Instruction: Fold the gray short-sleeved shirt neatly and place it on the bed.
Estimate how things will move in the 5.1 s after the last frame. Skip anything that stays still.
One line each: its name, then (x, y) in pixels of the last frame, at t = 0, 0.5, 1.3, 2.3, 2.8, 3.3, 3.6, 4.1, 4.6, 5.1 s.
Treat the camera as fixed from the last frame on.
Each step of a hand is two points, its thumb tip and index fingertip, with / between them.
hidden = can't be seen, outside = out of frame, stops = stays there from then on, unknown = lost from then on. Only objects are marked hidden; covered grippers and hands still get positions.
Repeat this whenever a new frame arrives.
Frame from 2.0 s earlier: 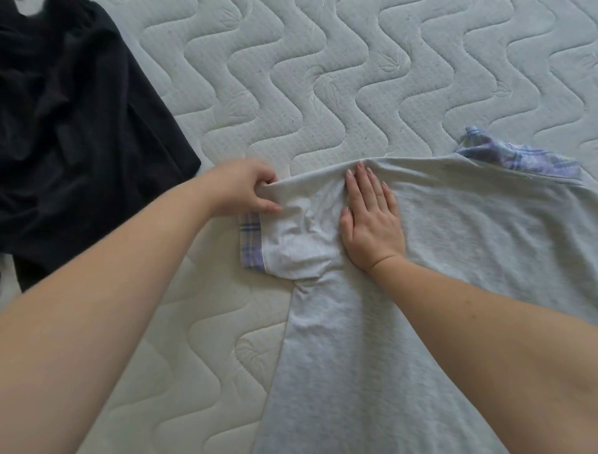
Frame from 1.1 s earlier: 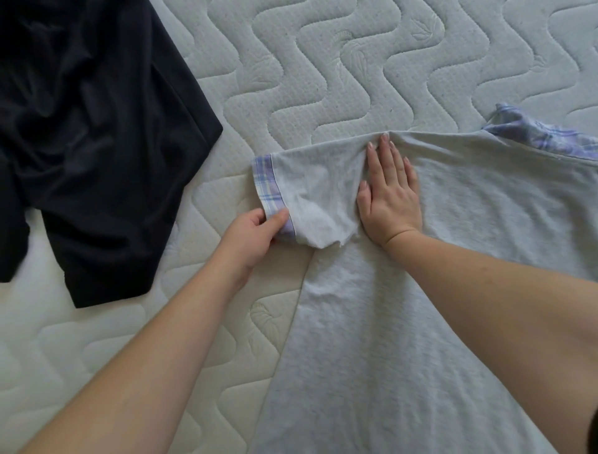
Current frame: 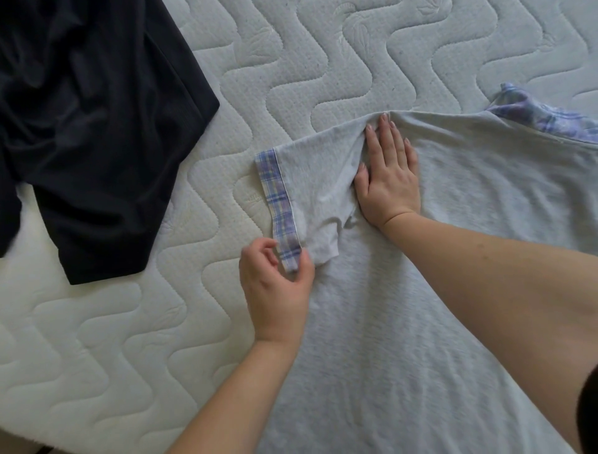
gray short-sleeved shirt with plaid trim: (444, 332) (449, 335) (437, 317) (448, 335) (494, 362) (488, 268) (538, 278) (543, 292) (505, 300) (491, 300)
left hand: (303, 251)/(277, 244) (349, 248)/(334, 220) (345, 198)/(335, 156) (393, 231)/(390, 185) (592, 311)/outside outside outside outside outside outside
right hand: (364, 163)/(373, 125) (365, 163)/(372, 123) (369, 167)/(380, 127) (435, 198)/(448, 158) outside outside outside outside outside (589, 160)/(585, 155)

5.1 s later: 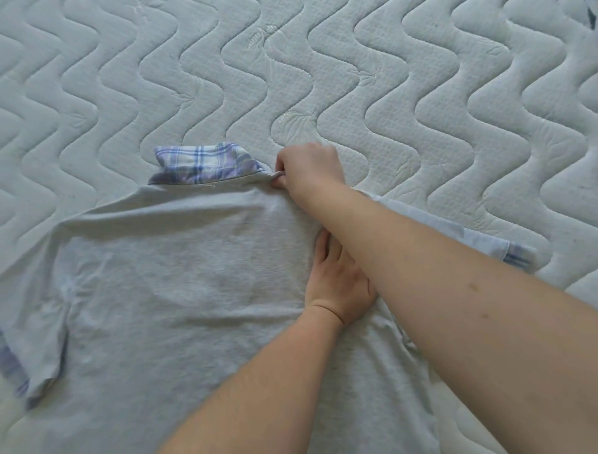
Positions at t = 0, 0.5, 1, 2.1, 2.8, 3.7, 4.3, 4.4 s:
gray short-sleeved shirt with plaid trim: (210, 360) (213, 358) (205, 337) (216, 399) (220, 367) (215, 352) (212, 353) (211, 356)
left hand: (371, 265)/(361, 232) (377, 260)/(372, 223) (387, 269)/(380, 222) (416, 353)/(418, 307) (418, 327)/(417, 271) (411, 327)/(427, 289) (400, 312)/(410, 272) (399, 312)/(409, 272)
right hand: (275, 173)/(279, 166) (379, 203)/(391, 185) (531, 263)/(536, 277) (481, 324)/(497, 326) (499, 330)/(464, 359) (507, 350)/(527, 351) (418, 363)/(426, 347) (419, 349)/(428, 347)

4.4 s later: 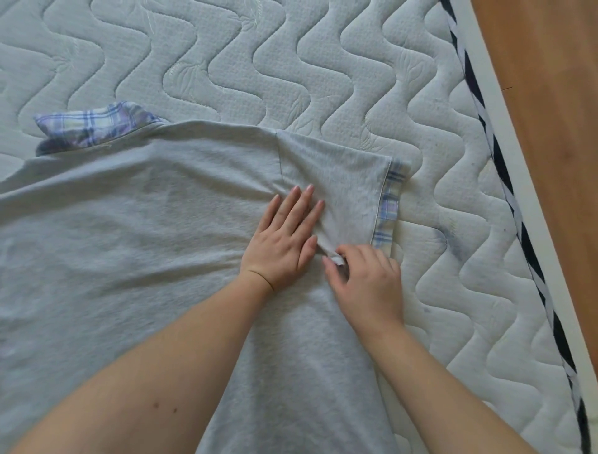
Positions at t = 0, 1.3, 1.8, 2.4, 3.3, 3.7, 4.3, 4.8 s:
gray short-sleeved shirt with plaid trim: (140, 304) (170, 332) (114, 342) (122, 350) (139, 339) (165, 376) (141, 358) (127, 365)
left hand: (312, 232)/(317, 198) (245, 172)/(232, 125) (142, 105)/(183, 127) (163, 188)/(171, 170) (233, 133)/(228, 120) (190, 196)/(189, 206) (286, 383)/(276, 369) outside
right hand: (332, 257)/(340, 255) (229, 183)/(223, 200) (139, 212)/(134, 232) (258, 315)/(253, 282) (261, 261)/(282, 250) (262, 262)/(282, 251) (315, 394)/(322, 387) outside

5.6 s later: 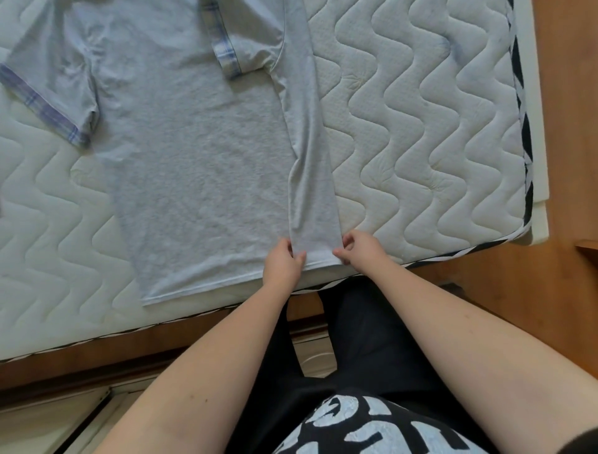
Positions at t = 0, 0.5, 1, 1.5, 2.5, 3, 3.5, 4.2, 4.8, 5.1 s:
gray short-sleeved shirt with plaid trim: (201, 110) (201, 111) (200, 109) (196, 112) (189, 110) (185, 102) (181, 93) (181, 96) (217, 113) (194, 102)
left hand: (303, 249)/(297, 246) (295, 168)/(283, 163) (286, 147)/(279, 142) (290, 95)/(275, 94) (264, 47)/(236, 52) (244, 8)/(235, 27) (181, 10)/(226, 12) (226, 37)/(223, 13) outside (255, 12)/(258, 2)
right hand: (332, 252)/(342, 249) (330, 202)/(338, 197) (319, 160)/(330, 161) (313, 108)/(322, 106) (297, 32)/(311, 40) outside outside outside outside outside

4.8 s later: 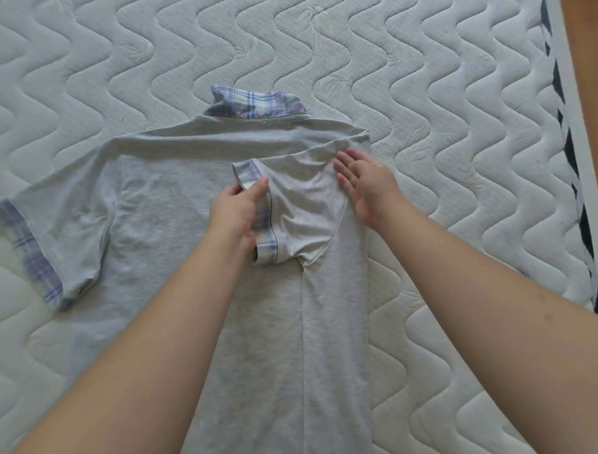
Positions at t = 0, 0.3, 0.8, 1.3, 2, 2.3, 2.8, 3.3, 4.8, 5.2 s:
gray short-sleeved shirt with plaid trim: (243, 300) (219, 291) (218, 292) (216, 291) (204, 270) (209, 267) (213, 277) (215, 272) (222, 297) (220, 310)
left hand: (270, 178)/(261, 181) (320, 222)/(326, 210) (302, 249)/(303, 225) (291, 258)/(300, 242) (327, 198)/(331, 166) (334, 207)/(332, 174) (329, 230)/(332, 199) (324, 231)/(332, 198) (322, 374)/(307, 367) outside
right hand: (351, 171)/(346, 154) (355, 150)/(341, 150) (333, 161)/(335, 164) (339, 144)/(337, 145) (337, 207)/(351, 214) (359, 193)/(361, 196) (352, 155)/(353, 141) (372, 106)/(376, 107) (344, 391)/(355, 388) outside

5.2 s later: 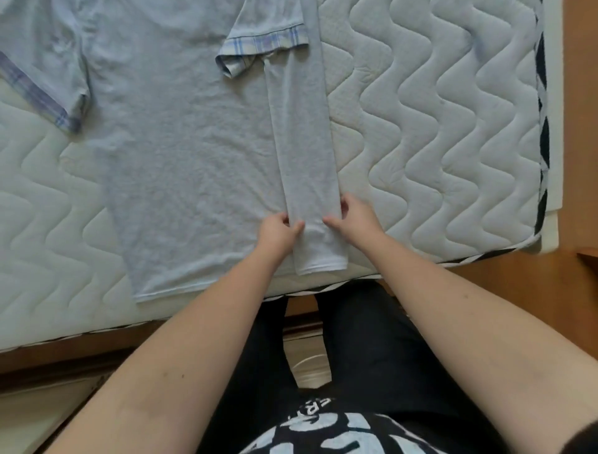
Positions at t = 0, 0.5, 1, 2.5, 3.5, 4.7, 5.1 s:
gray short-sleeved shirt with plaid trim: (196, 94) (196, 93) (191, 99) (213, 98) (196, 91) (232, 104) (240, 106)
left hand: (304, 222)/(299, 225) (304, 252)/(292, 269) (209, 185)/(212, 186) (99, 12)/outside outside outside outside
right hand: (321, 218)/(331, 213) (341, 251)/(353, 254) (259, 183)/(255, 173) outside outside outside outside

